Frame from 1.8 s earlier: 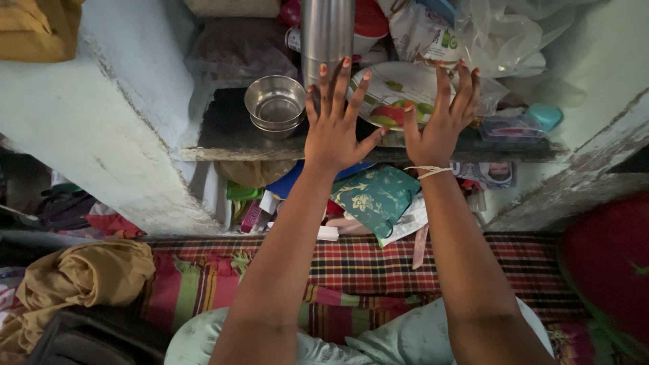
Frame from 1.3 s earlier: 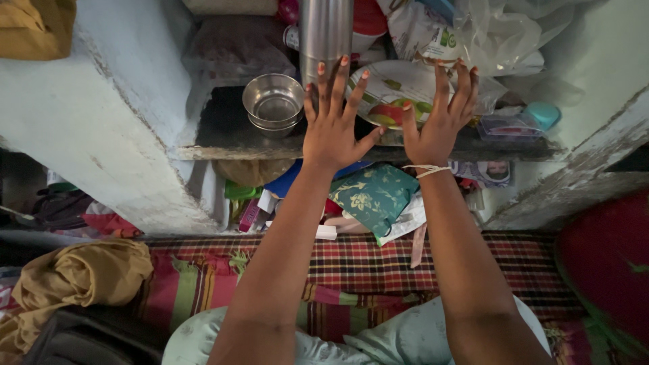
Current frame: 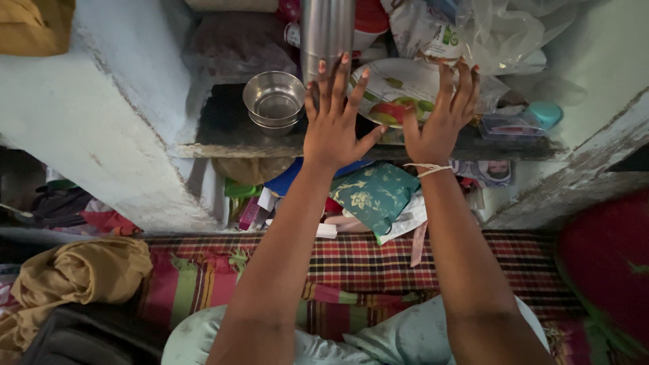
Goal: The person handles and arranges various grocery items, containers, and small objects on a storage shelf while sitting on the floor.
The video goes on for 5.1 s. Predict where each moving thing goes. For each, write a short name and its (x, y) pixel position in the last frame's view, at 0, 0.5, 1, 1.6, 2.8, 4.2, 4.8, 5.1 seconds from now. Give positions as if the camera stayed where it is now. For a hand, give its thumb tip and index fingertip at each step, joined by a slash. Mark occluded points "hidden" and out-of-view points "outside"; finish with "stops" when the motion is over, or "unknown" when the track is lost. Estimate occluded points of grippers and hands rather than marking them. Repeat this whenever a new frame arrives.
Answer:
white plate with fruit print: (403, 93) (400, 93) (412, 95) (408, 192) (362, 224) (325, 219) stops
empty steel bowl: (275, 96) (275, 96) (275, 96) (275, 96) (275, 96) (317, 210) (323, 221) (319, 220)
left hand: (387, 126)/(365, 73) (387, 131)/(364, 72) (382, 130)/(360, 70) (369, 224)/(370, 187) (339, 252)/(342, 240) (288, 249)/(301, 232) (284, 250)/(297, 233) (286, 251)/(296, 235)
right hand: (411, 105)/(444, 63) (424, 114)/(469, 72) (458, 112)/(482, 101) (464, 204)/(469, 186) (405, 157)/(422, 131) (335, 241)/(334, 230) (316, 162)/(322, 126) (300, 139)/(301, 126)

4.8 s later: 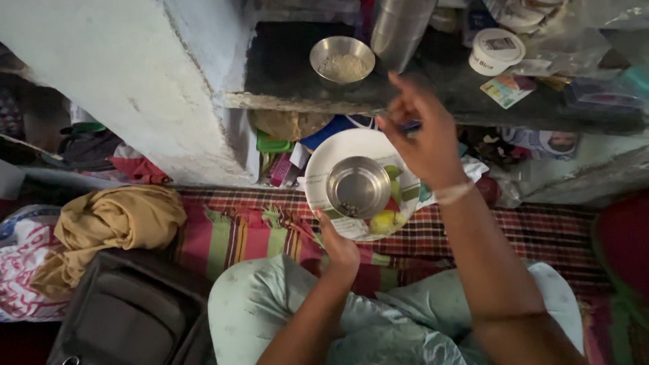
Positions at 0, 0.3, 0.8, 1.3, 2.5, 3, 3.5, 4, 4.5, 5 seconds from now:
white plate with fruit print: (362, 185) (357, 186) (356, 185) (360, 189) (545, 266) outside outside outside stops
steel bowl with grains: (342, 62) (345, 63) (374, 149) (358, 190) (460, 272) (548, 276) (565, 307) outside hidden hidden
steel bottle: (401, 22) (401, 22) (401, 22) (401, 22) (401, 22) (401, 22) (401, 22) (401, 22) (401, 22) outside
left hand: (317, 215)/(329, 199) (320, 217)/(329, 200) (326, 217)/(317, 202) (317, 214)/(328, 197) (412, 235)/(398, 228) (530, 221)/(512, 230) (570, 252)/(556, 254) (491, 187)/(492, 195) (494, 178)/(494, 165) (457, 175)/(460, 161)
right hand: (379, 123)/(392, 81) (358, 95)/(361, 79) (399, 178)/(398, 167) (376, 216)/(372, 204) (524, 285)/(525, 255) (594, 300)/(607, 281) (616, 330)/(627, 326) outside outside (467, 38)/outside

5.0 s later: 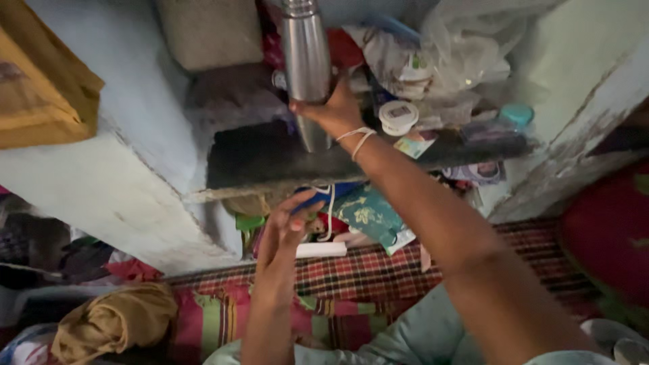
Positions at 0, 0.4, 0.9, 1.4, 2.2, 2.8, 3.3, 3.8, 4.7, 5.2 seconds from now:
steel bottle: (308, 73) (281, 88) (555, 139) (596, 250) hidden hidden hidden hidden hidden hidden
clear plastic pasta bag with green logo: (472, 43) (472, 43) (472, 43) (472, 43) (472, 43) outside outside (431, 45) (294, 219) (321, 237)
left hand: (297, 219)/(306, 204) (259, 225)/(253, 203) (279, 211)/(269, 188) (326, 191)/(316, 161) (289, 189)/(266, 163) (252, 217)/(246, 198) (298, 211)/(291, 189) (320, 222)/(307, 199) (261, 237)/(248, 219) (279, 249)/(309, 207)
right hand: (289, 110)/(331, 60) (269, 145)/(290, 79) (514, 176)/(539, 147) (594, 238)/(613, 228) (446, 95)/(468, 57) outside outside outside (317, 155)/(299, 135) (339, 225)/(320, 191)

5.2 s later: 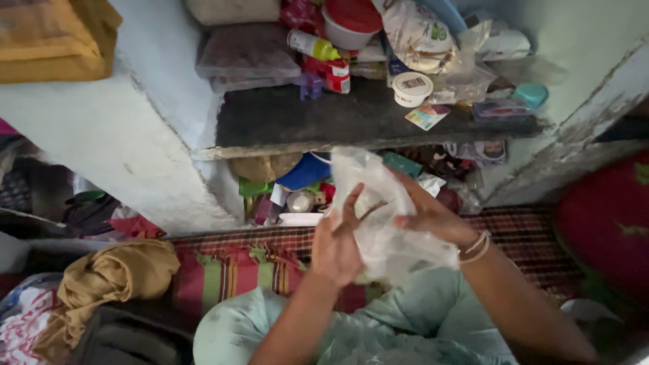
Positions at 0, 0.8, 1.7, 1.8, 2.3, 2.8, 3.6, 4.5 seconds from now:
clear plastic pasta bag with green logo: (383, 221) (373, 243) (381, 208) (377, 209) (361, 221) (371, 189) (353, 200) (362, 204)
left hand: (336, 220)/(370, 190) (380, 211)/(362, 229) (219, 178)/(228, 190) (258, 174)/(257, 164) (285, 176)/(277, 171) (236, 133)/(252, 121) (212, 151)/(217, 140) (297, 175)/(296, 159)
right hand: (395, 217)/(381, 178) (387, 225)/(365, 159) (483, 142)/(480, 126) (476, 140)/(476, 123) (447, 266)/(418, 204) (517, 140)/(512, 147) (476, 156)/(479, 148) (466, 138)/(468, 134)

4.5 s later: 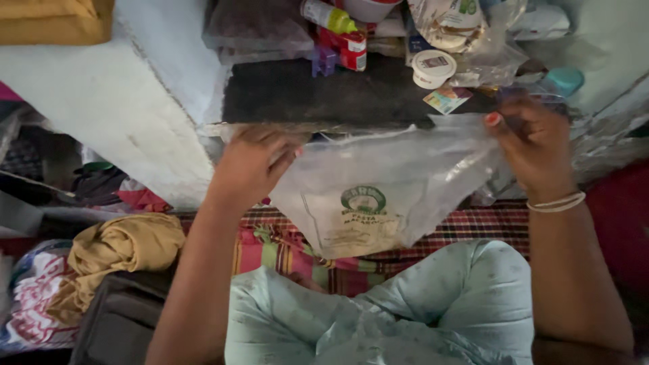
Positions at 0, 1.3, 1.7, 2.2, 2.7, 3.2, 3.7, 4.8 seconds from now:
clear plastic pasta bag with green logo: (370, 188) (373, 223) (370, 216) stops
small purple plastic box: (323, 62) (323, 62) (323, 62) (345, 77) (391, 169) (407, 165) (426, 166) (424, 157)
left hand: (302, 154)/(302, 137) (325, 193)/(322, 176) (344, 84)/(319, 58) (341, 100)/(330, 51) (386, 182)/(371, 151) (399, 179)/(385, 152) (414, 183)/(407, 150) (406, 184)/(392, 149)
right hand: (487, 120)/(490, 116) (393, 195)/(398, 179) (372, 165)/(357, 156) (415, 169)/(408, 151) (404, 181)/(410, 157) (412, 178)/(417, 155) (428, 177)/(437, 159) (425, 177)/(442, 150)

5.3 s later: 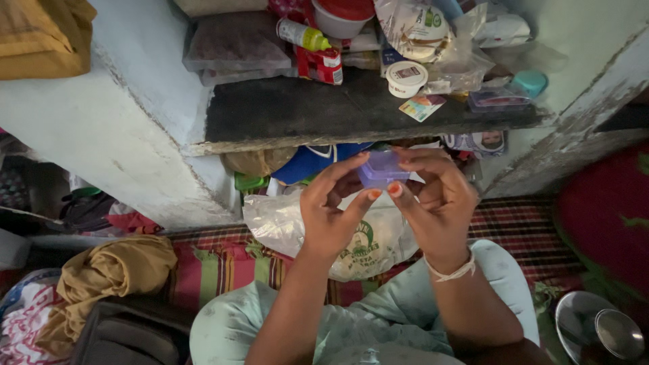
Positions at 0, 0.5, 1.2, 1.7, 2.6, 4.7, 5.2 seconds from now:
small purple plastic box: (383, 169) (384, 175) (375, 186) (371, 190) (365, 193) hidden hidden
left hand: (378, 192)/(364, 158) (375, 196)/(363, 161) (363, 187)/(362, 168) (368, 203)/(358, 170) (361, 207)/(353, 173) (378, 174)/(387, 155) (381, 173)/(386, 160)
right hand: (391, 185)/(405, 164) (384, 188)/(396, 177) (379, 207)/(382, 191) (378, 202)/(389, 180) (381, 201)/(380, 183) unknown

